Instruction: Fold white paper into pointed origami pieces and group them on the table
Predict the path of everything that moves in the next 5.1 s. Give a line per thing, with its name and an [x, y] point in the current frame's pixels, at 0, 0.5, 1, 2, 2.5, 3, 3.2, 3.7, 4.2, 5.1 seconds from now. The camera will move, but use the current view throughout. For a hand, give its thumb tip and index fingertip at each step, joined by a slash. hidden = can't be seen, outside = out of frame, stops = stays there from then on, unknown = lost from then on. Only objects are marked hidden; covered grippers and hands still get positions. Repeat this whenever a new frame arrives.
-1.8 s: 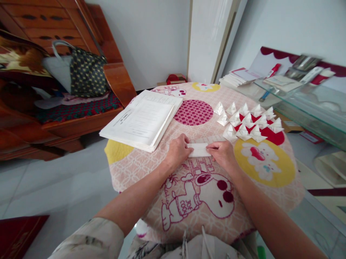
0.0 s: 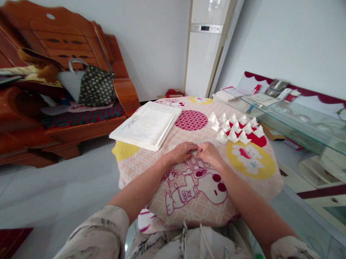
folded white paper: [197, 150] [200, 150] [199, 150] [195, 142] [192, 143] [196, 141] [199, 139] [194, 143] [197, 148] [201, 149]
left hand: [192, 155]/[200, 152] [193, 155]/[200, 150] [187, 156]/[199, 150] [190, 142]/[188, 136] [193, 150]/[184, 133] [187, 146]/[182, 131] [184, 142]/[183, 133] [185, 145]/[186, 132] [186, 147]/[190, 134] [191, 154]/[199, 151]
right hand: [200, 155]/[197, 155] [209, 152]/[208, 154] [203, 152]/[206, 153] [203, 146]/[205, 151] [198, 147]/[201, 152] [203, 146]/[205, 151] [204, 144]/[205, 148] [198, 147]/[199, 150] [203, 143]/[203, 153] [206, 146]/[204, 148]

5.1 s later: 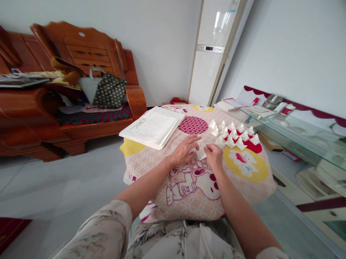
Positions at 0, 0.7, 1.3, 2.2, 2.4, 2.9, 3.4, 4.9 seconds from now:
left hand: [191, 154]/[199, 152] [189, 160]/[195, 162] [193, 157]/[196, 159] [197, 153]/[195, 155] [197, 153]/[195, 155] [197, 153]/[195, 155] [194, 153]/[194, 154] [196, 158]/[198, 157]
right hand: [205, 148]/[203, 150] [206, 156]/[203, 147] [205, 161]/[198, 162] [204, 166]/[201, 170] [204, 166]/[201, 170] [206, 164]/[199, 167] [204, 165]/[200, 169] [205, 163]/[199, 165]

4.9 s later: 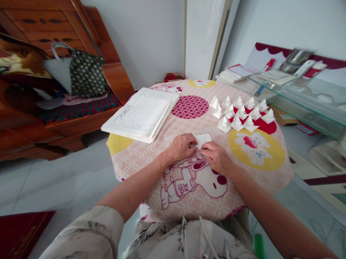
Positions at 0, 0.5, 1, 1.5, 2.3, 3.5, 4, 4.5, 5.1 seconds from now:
folded white paper: [202, 141] [201, 141] [201, 139] [200, 142] [199, 141] stops
left hand: [195, 147]/[197, 146] [189, 144]/[196, 144] [181, 144]/[196, 145] [188, 147]/[198, 147] [191, 154]/[200, 153] [192, 157]/[202, 155] stops
right hand: [206, 154]/[198, 157] [202, 156]/[199, 159] [199, 153]/[193, 153] [209, 152]/[203, 151] [208, 144]/[205, 147] [200, 140]/[199, 144] [201, 139]/[201, 143] [200, 139]/[200, 143] [203, 148]/[202, 144]

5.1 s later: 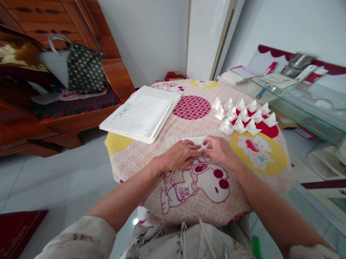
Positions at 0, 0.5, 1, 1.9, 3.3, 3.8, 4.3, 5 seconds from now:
left hand: [192, 159]/[205, 156] [192, 159]/[204, 157] [197, 161]/[204, 157] stops
right hand: [204, 151]/[203, 146] [211, 142]/[210, 140] [210, 137]/[205, 136] [205, 140]/[199, 141] [206, 138]/[206, 141] [205, 138]/[203, 138] [208, 139]/[204, 143] [205, 138]/[203, 141]

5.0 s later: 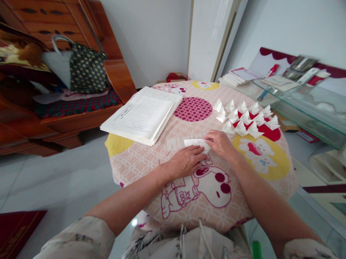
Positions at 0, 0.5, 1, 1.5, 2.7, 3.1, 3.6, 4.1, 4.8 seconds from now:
folded white paper: [198, 144] [196, 143] [196, 143] [196, 142] [201, 145] [203, 145] [200, 147] [196, 151] [200, 146]
left hand: [201, 165]/[206, 158] [202, 165]/[207, 158] [201, 164]/[202, 160] [197, 157]/[207, 141] [198, 159]/[204, 152] [198, 159]/[203, 152] [193, 155]/[197, 155] [187, 151]/[186, 155] [186, 149]/[184, 152]
right hand: [207, 140]/[204, 144] [203, 144]/[202, 150] [202, 149]/[201, 152] [203, 149]/[200, 153] [204, 144]/[205, 145] [214, 145]/[214, 145] [201, 145]/[200, 146] [189, 145]/[191, 148] [210, 140]/[209, 142]

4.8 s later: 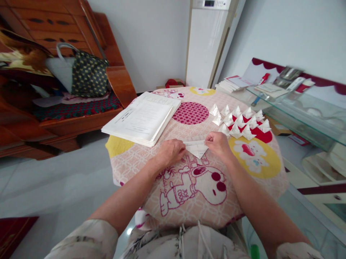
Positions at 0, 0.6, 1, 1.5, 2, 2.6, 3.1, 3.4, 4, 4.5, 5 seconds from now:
left hand: [184, 150]/[182, 154] [182, 142]/[182, 145] [191, 141]/[191, 134] [186, 142]/[184, 138] [181, 148]/[187, 140] [191, 157]/[192, 153] [187, 150]/[186, 153] [184, 148]/[182, 150] stops
right hand: [207, 142]/[206, 143] [197, 151]/[194, 151] [201, 146]/[197, 146] [200, 149]/[196, 135] [201, 147]/[196, 141] [198, 156]/[193, 154] [203, 149]/[202, 154] [204, 148]/[205, 154] [203, 148]/[203, 151] stops

